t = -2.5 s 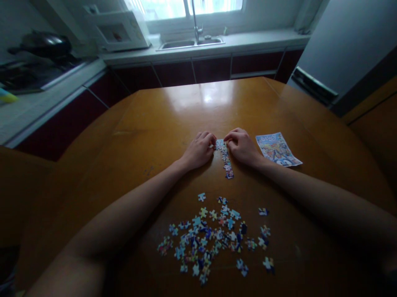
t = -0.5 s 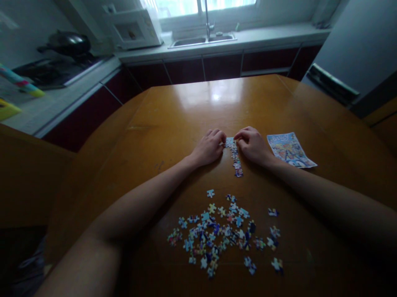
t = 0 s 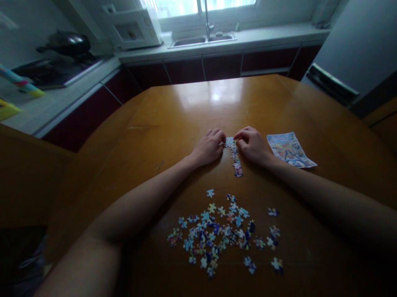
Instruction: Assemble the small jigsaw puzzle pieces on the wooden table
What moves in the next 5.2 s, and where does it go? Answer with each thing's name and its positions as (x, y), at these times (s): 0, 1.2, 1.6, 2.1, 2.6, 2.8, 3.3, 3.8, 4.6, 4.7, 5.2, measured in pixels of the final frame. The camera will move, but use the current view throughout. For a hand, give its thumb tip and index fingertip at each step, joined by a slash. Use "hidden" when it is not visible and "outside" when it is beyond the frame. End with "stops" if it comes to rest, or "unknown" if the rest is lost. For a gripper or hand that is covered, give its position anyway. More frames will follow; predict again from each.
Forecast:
left hand: (220, 145)/(225, 143) (226, 143)/(233, 142) (234, 189)/(239, 192) (213, 190)/(215, 191) (188, 199)/(191, 202) (187, 205)/(189, 206) (185, 225)/(185, 216) (186, 200)/(182, 204) (206, 185)/(207, 186) (203, 184)/(203, 185) (195, 250)/(194, 254)
right hand: (239, 140)/(234, 141) (244, 137)/(237, 138) (245, 142)/(239, 142) (274, 212)/(275, 215) (257, 189)/(260, 197) (258, 185)/(262, 194) (258, 183)/(260, 190) stops

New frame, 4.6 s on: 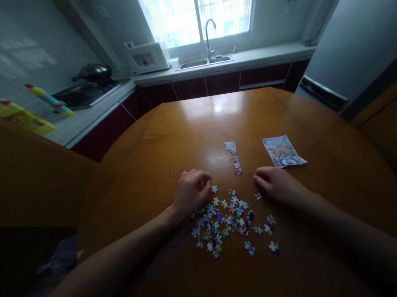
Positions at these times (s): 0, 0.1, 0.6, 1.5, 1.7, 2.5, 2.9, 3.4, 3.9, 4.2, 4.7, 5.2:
left hand: (210, 182)/(210, 183) (207, 181)/(208, 182) (201, 234)/(201, 236) (199, 216)/(197, 221) (197, 217)/(193, 221) (197, 227)/(191, 233) (191, 224)/(188, 230) (191, 203)/(186, 211) (195, 204)/(190, 207) stops

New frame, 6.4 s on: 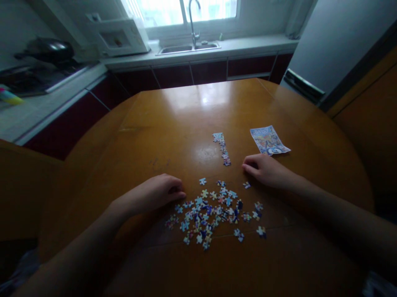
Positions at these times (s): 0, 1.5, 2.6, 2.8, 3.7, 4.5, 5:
left hand: (185, 196)/(176, 201) (185, 196)/(178, 200) (191, 172)/(195, 171) (191, 172)/(195, 171) (192, 172)/(196, 172) (192, 173)/(196, 173) (215, 201)/(215, 191)
right hand: (243, 167)/(245, 173) (243, 167)/(244, 173) (242, 177)/(238, 179) (242, 177)/(236, 177) (251, 185)/(248, 195) (245, 204)/(242, 217) (237, 183)/(230, 188)

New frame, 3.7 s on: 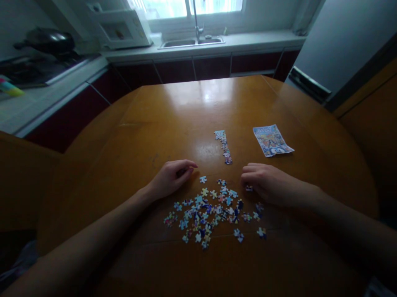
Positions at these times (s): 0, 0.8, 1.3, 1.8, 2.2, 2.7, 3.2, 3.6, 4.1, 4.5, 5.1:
cream and green jigsaw piece: (213, 194) (213, 194) (213, 194) (212, 194) (197, 177) (213, 137) (217, 140) stops
left hand: (192, 170)/(196, 170) (193, 170)/(196, 170) (215, 200)/(215, 190) (213, 197)/(215, 195) (200, 177)/(200, 180) (214, 134)/(216, 136) (218, 138)/(219, 140) (218, 142)/(219, 140) (217, 140)/(217, 139) (214, 135)/(218, 132) (215, 138)/(221, 136)
right hand: (253, 185)/(249, 195) (246, 204)/(243, 217) (238, 182)/(231, 187) (240, 179)/(231, 184) (240, 178)/(230, 181) (244, 169)/(235, 173) (245, 173)/(234, 177) (243, 171)/(229, 169) (241, 169)/(229, 169) (235, 163)/(224, 157) (219, 150)/(216, 147)

